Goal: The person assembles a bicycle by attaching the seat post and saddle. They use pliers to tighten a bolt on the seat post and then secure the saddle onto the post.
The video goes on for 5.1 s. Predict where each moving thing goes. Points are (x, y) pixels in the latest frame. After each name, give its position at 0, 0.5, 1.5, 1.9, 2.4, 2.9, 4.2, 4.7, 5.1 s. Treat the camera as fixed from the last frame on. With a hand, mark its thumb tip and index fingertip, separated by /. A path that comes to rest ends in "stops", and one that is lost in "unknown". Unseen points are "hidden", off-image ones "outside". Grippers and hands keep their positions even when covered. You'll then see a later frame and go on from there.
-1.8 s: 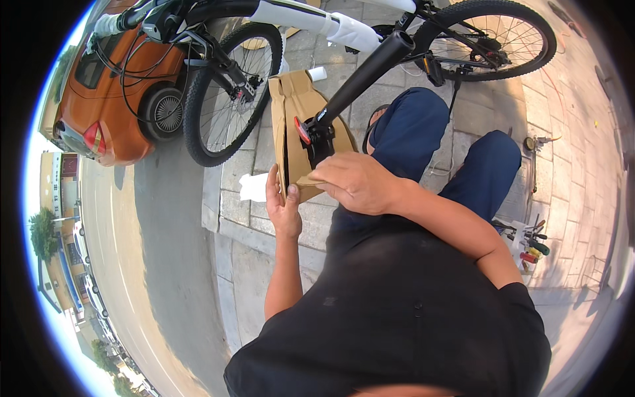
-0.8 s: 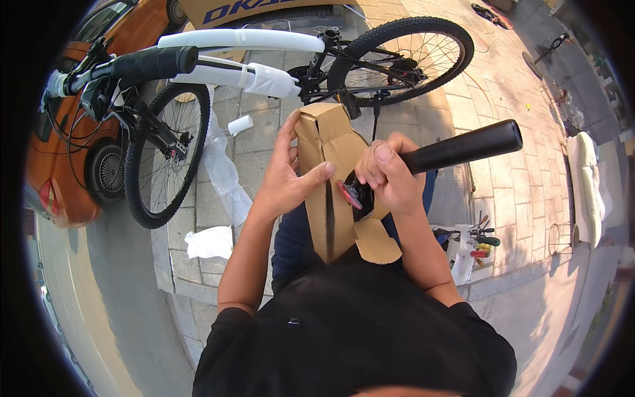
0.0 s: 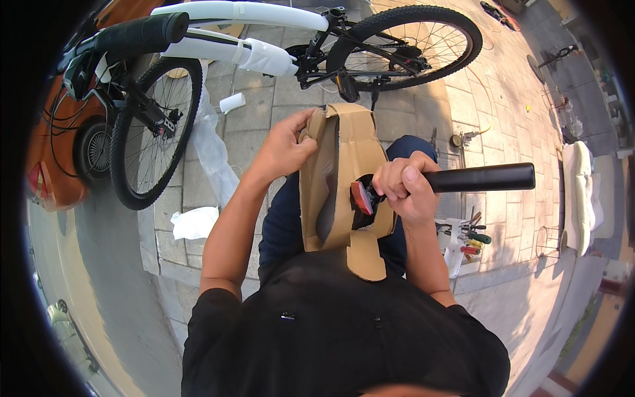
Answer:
black bicycle saddle with seat post: (382, 187) (386, 181) (385, 179) (402, 159) (385, 178) (388, 189) (390, 193) (385, 198) (405, 193)
small brown cardboard saddle box: (340, 184) (348, 182) (339, 184) (369, 201) (365, 218) (366, 226) (366, 218) (368, 202) (357, 202)
left hand: (312, 142)/(318, 111) (336, 123)/(343, 95) (359, 136)/(372, 126) (368, 160)/(390, 153) (362, 161)/(375, 152) (328, 179)/(358, 161) (354, 181)/(360, 177) (379, 157)/(373, 140) (334, 165)/(341, 143)
right hand: (409, 167)/(411, 184) (401, 154)/(406, 173) (371, 146)/(384, 164) (375, 123)/(394, 143) (367, 126)/(365, 135) (360, 159)/(375, 172) (382, 163)/(398, 174) (427, 181)/(434, 192) (512, 193)/(493, 203)

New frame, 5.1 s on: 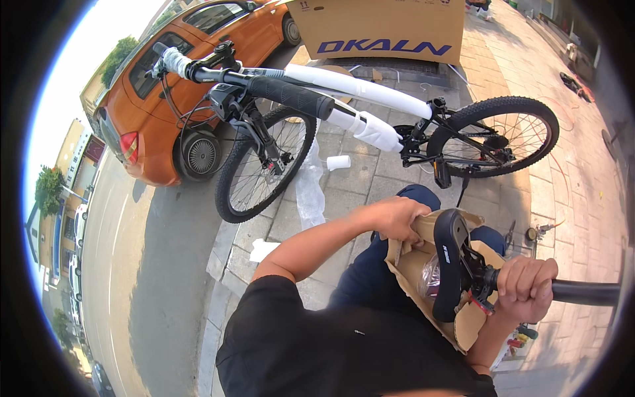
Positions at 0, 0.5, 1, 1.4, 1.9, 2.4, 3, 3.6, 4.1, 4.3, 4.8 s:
black bicycle saddle with seat post: (466, 273) (473, 222) (428, 228) (434, 253) (448, 266) (440, 262) (435, 253) (475, 250) (533, 315) (550, 316) (552, 304)
small brown cardboard saddle box: (429, 278) (424, 276) (425, 265) (416, 292) (415, 274) (415, 274) (415, 274) (415, 274) (434, 284) (437, 280) (423, 232)
left hand: (417, 241)/(427, 224) (400, 233)/(404, 221) (408, 240)/(426, 182) (431, 204)/(436, 193) (453, 245)/(447, 210) (446, 229)/(440, 203) (438, 205)/(433, 192) (465, 265)/(463, 227) (427, 272)/(433, 233) (418, 257)/(421, 225) (372, 217)/(362, 174)
right hand: (549, 280)/(535, 289) (546, 216)/(537, 230) (512, 194)/(503, 206) (511, 227)/(492, 235) (484, 257)/(477, 252) (469, 264)/(470, 246) (475, 290)/(486, 272) (447, 273)/(496, 251) (557, 305)/(576, 284) (579, 310)/(599, 281) (580, 300)/(602, 270)

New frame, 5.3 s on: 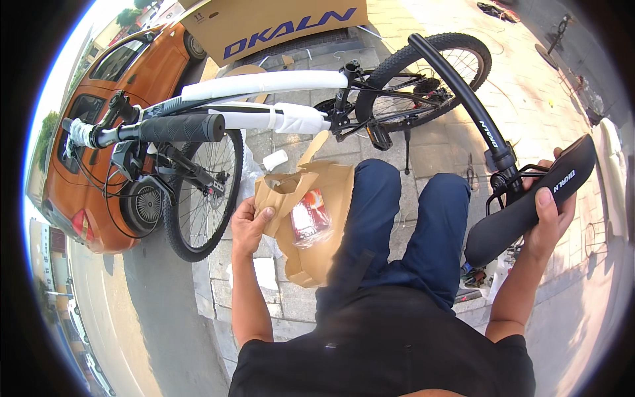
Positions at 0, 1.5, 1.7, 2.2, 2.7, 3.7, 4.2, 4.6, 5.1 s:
black bicycle saddle with seat post: (518, 194) (478, 127) (473, 95) outside outside (374, 11) (376, 21) stops
small brown cardboard saddle box: (306, 218) (279, 76) (288, 63) stops
left hand: (271, 208)/(267, 196) (265, 134)/(257, 132) (283, 176)/(282, 175) (323, 91)/(318, 80) (333, 69)/(340, 65) (355, 64)/(356, 61) (344, 66)/(345, 66) (336, 66)/(340, 65) (354, 60)/(357, 58)
right hand: (542, 186)/(554, 151) (479, 110)/(496, 84) (465, 71)/(468, 47) outside outside (340, 24)/(328, 7) (337, 39)/(333, 22) (335, 38)/(329, 22) (334, 46)/(335, 26)

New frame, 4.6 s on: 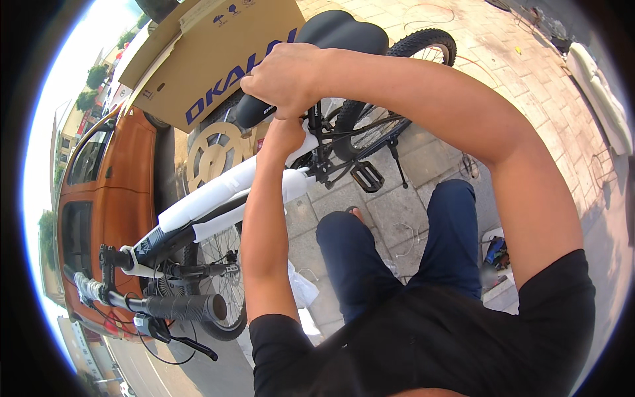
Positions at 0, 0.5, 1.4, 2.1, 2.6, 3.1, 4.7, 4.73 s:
black bicycle saddle with seat post: (319, 58) (316, 58) (309, 78) (322, 84) stops
left hand: (298, 119)/(302, 114) (314, 104)/(316, 100) (315, 112)/(323, 110) (314, 115)/(316, 119) (315, 111)/(319, 114) (318, 109)/(320, 111) (290, 121)/(288, 118) (288, 120)/(287, 118)
right hand: (284, 106)/(270, 87) (287, 115)/(279, 90) (277, 120)/(263, 92) (328, 130)/(336, 126) (328, 125)/(319, 139) (326, 125)/(324, 138) (304, 98)/(307, 102) (304, 99)/(307, 103)

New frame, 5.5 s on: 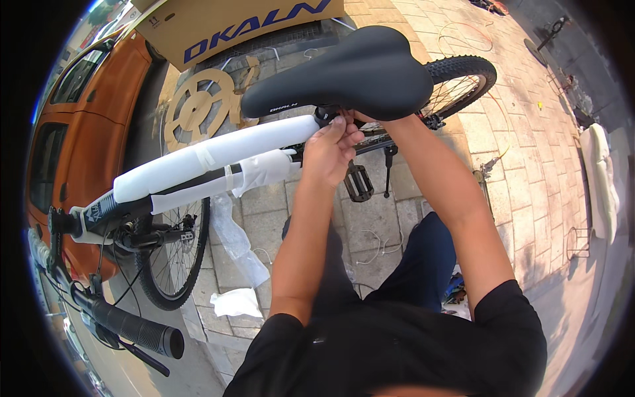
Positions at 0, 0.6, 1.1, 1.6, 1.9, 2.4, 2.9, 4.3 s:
left hand: (336, 115)/(349, 120) (328, 119)/(345, 115) (329, 117)/(341, 116) (333, 115)/(336, 124) (333, 113)/(336, 120) (321, 109)/(330, 113) (325, 103)/(326, 116) (314, 104)/(321, 112)
right hand: (336, 82)/(334, 66) (332, 90)/(327, 71) (324, 92)/(326, 71) (320, 86)/(323, 67) (321, 89)/(321, 77) (322, 78)/(328, 67) (319, 81)/(318, 88) (325, 71)/(306, 87)

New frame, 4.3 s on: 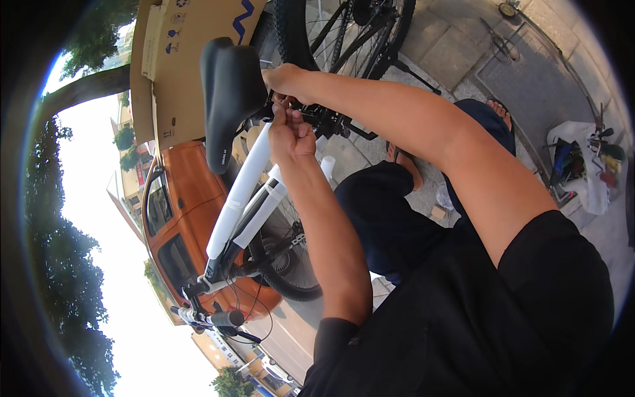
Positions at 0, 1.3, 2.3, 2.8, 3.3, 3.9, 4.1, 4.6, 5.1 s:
right hand: (256, 77)/(261, 96) (248, 80)/(254, 90) (262, 81)/(264, 94) (249, 83)/(260, 95) (261, 82)/(265, 96) (257, 77)/(266, 85) (257, 69)/(259, 83) (257, 85)/(265, 81) (264, 81)/(271, 85)

